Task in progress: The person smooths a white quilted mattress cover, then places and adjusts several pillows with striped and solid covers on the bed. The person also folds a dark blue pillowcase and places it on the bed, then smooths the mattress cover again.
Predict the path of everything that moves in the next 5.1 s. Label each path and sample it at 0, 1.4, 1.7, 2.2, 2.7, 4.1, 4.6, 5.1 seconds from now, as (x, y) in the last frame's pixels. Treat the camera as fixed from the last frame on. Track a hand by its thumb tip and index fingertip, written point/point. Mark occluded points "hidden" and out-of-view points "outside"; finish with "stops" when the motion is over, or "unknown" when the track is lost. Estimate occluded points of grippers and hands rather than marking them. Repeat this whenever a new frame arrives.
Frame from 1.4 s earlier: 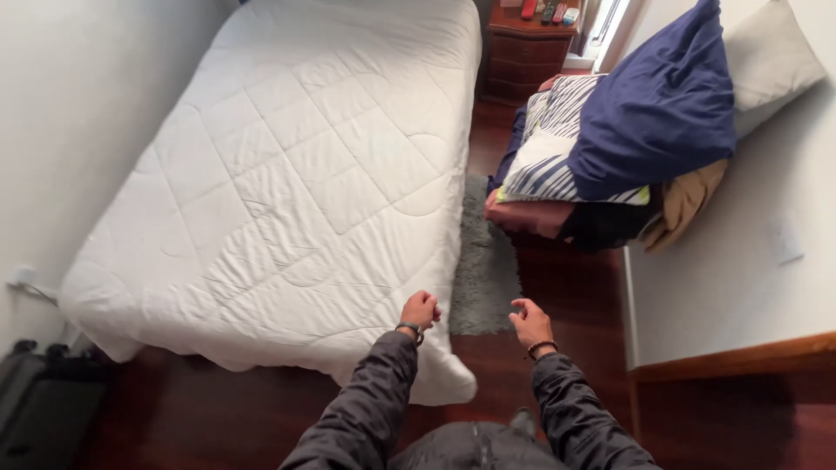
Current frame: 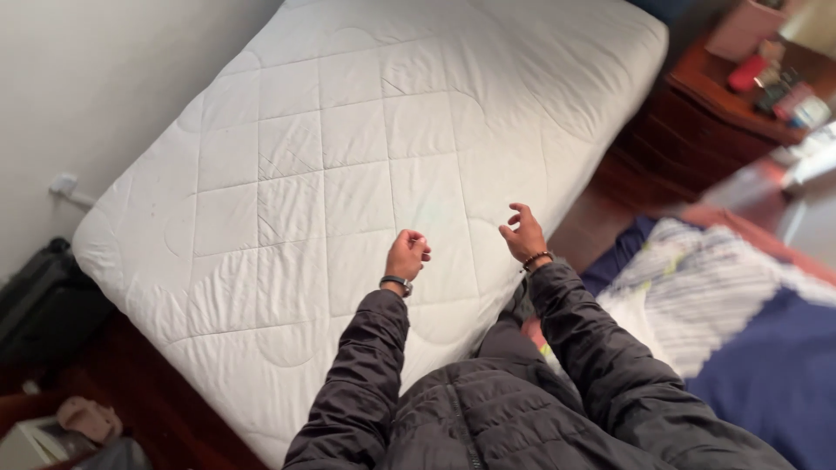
white quilted mattress cover: (353, 183) (353, 183) (353, 183) (353, 183) (353, 183) (466, 17) (480, 39) (487, 49)
left hand: (422, 241)/(423, 240) (557, 57)/(544, 50) (568, 39)/(551, 34) (548, 5)/(534, 8) outside outside outside outside
right hand: (502, 228)/(512, 208) (610, 25)/(608, 29) outside outside outside outside outside outside

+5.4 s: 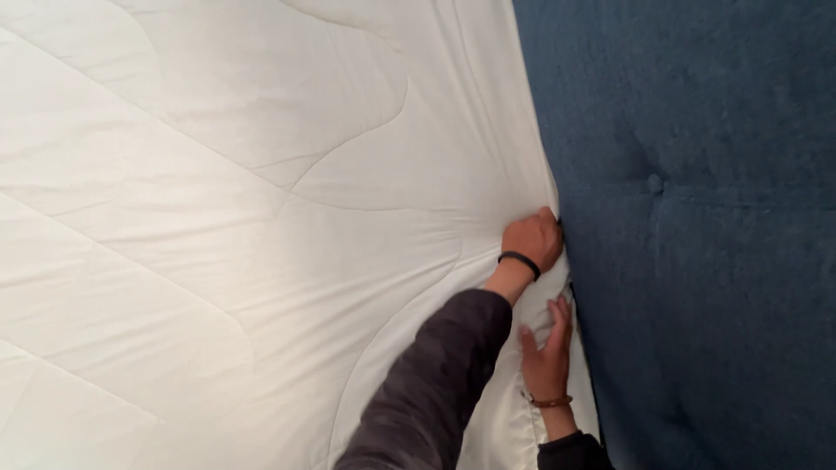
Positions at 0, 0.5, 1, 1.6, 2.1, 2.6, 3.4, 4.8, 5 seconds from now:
white quilted mattress cover: (255, 222) (271, 257) (232, 258) (273, 322) (418, 354) (464, 349) (441, 361) (264, 444) outside
left hand: (555, 225)/(545, 229) (554, 250)/(544, 234) (539, 234)/(524, 196) (509, 288)/(501, 256) (537, 295)/(528, 262) (585, 280)/(575, 248) (573, 271)/(569, 249) (321, 437)/(328, 430) (324, 437)/(346, 425)
right hand: (526, 328)/(549, 300) (528, 340)/(532, 310) (508, 245)/(518, 221) (522, 283)/(568, 262) (560, 274)/(571, 277) (574, 286)/(591, 287) (576, 291)/(578, 281) (493, 329)/(508, 289) (478, 322)/(486, 280)

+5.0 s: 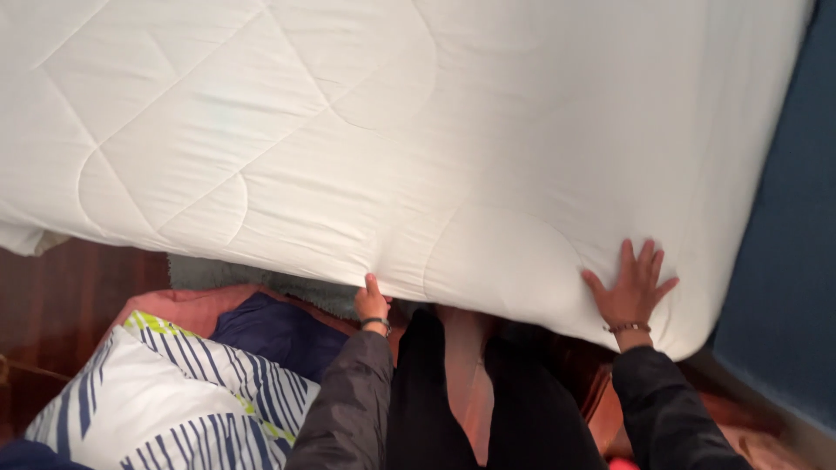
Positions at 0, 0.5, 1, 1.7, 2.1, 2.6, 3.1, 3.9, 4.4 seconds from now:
white quilted mattress cover: (379, 150) (374, 156) (318, 142) (281, 126) (247, 110) (311, 118) outside stops
left hand: (370, 274)/(385, 291) (377, 279)/(373, 297) (378, 210)/(372, 181) (165, 179)/(136, 166) (356, 205)/(345, 178) (218, 240)/(200, 235) (208, 408)/(191, 395) outside outside
right hand: (588, 271)/(628, 240) (478, 286)/(492, 239) (380, 233)/(383, 205) (383, 232)/(390, 203) (387, 232)/(391, 202) (441, 254)/(446, 219) (546, 258)/(561, 246) (301, 351)/(301, 339) (204, 401)/(217, 383)

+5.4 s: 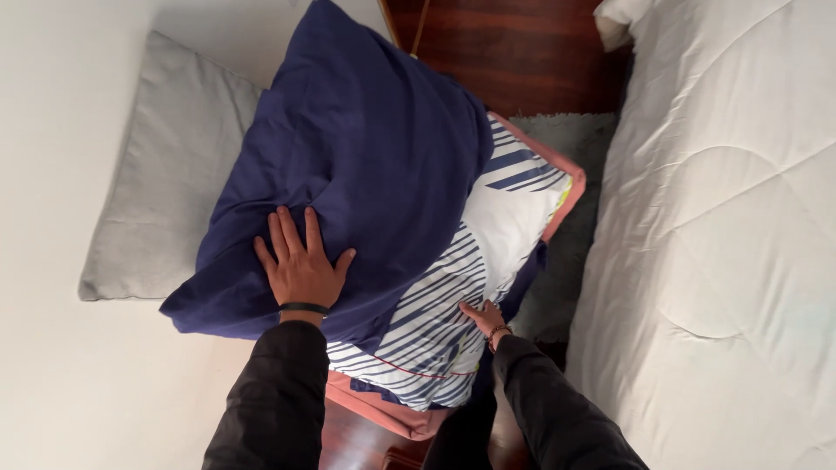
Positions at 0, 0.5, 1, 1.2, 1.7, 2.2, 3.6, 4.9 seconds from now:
navy and white striped pillow: (444, 274) (442, 273) (549, 245) (595, 265) (619, 291) (594, 281) outside outside
navy and white striped pillow: hidden hidden (713, 187) (773, 215) outside outside outside hidden
dark blue pillow: (340, 183) (334, 184) (248, 247) (279, 345) (413, 355) hidden hidden hidden
left hand: (352, 251)/(306, 209) (341, 239)/(309, 221) (305, 243)/(281, 249) (335, 286)/(316, 290) (383, 321)/(374, 302) (469, 323)/(454, 291) outside outside
right hand: (459, 301)/(486, 304) (457, 297)/(472, 315) (579, 275)/(610, 297) (651, 303)/(677, 349) (686, 329)/(710, 381) (682, 335)/(703, 387) outside outside

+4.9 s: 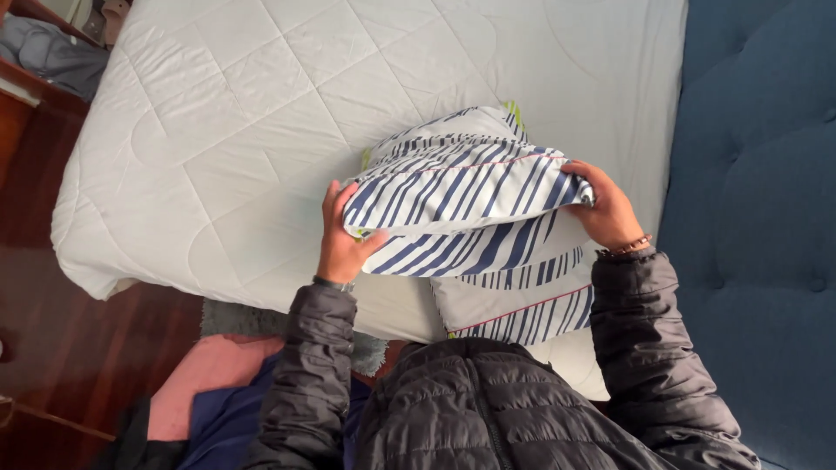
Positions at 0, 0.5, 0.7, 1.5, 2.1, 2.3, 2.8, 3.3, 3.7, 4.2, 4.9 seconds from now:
navy and white striped pillow: (464, 189) (469, 179) (463, 192) (471, 200) (461, 207) (458, 208) (508, 178) (472, 219) (468, 231) (470, 228) (472, 218)
left hand: (383, 237)/(351, 186) (307, 176)/(327, 174) (321, 182)/(350, 176) (350, 183)/(373, 164) (341, 182)/(358, 179) (353, 192)/(365, 187) (318, 148)/(349, 158) (400, 297)/(389, 292) (397, 305)/(387, 316) (386, 240)/(382, 239) (395, 175)/(406, 163)
right hand: (566, 207)/(562, 166) (639, 132)/(619, 143) (610, 163)/(592, 161) (469, 285)/(471, 288) (558, 271)/(551, 200) (551, 268)/(526, 227) (679, 173)/(646, 143) (554, 324)/(528, 309) (524, 312)/(546, 312) (563, 272)/(570, 271) (575, 290)/(567, 303)

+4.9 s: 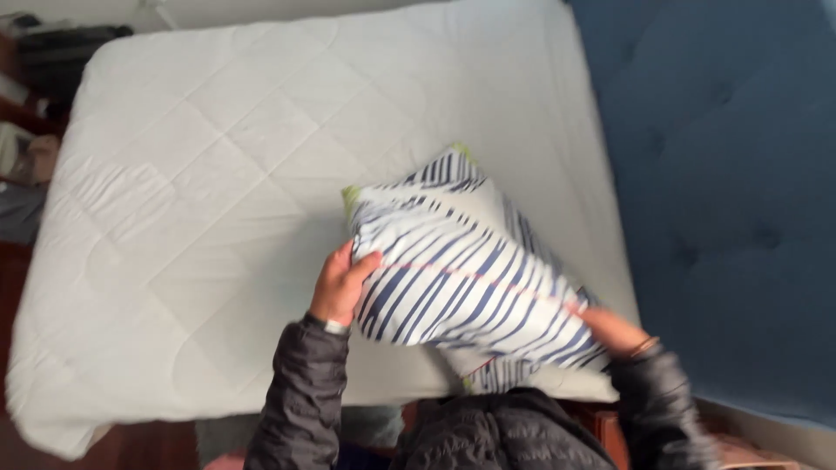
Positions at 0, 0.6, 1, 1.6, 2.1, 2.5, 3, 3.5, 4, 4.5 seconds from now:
navy and white striped pillow: (457, 268) (562, 173) (587, 13) (528, 81) (529, 85) (536, 67) (556, 47) outside (519, 85) (520, 81)
left hand: (376, 252)/(382, 236) (436, 77)/(431, 100) outside (494, 123)/(478, 114) (478, 152)/(455, 150) (481, 113)/(466, 136) (504, 47)/(487, 43) (479, 26)/(462, 10) (474, 160)/(455, 159) (463, 173)/(450, 172)
right hand: (571, 307)/(567, 319) (745, 129)/(737, 148) outside (600, 144)/(599, 142) (581, 123)/(599, 144) (585, 58)/(589, 48) (625, 18)/outside (627, 21)/outside (587, 143)/(590, 149) (579, 181)/(577, 185)

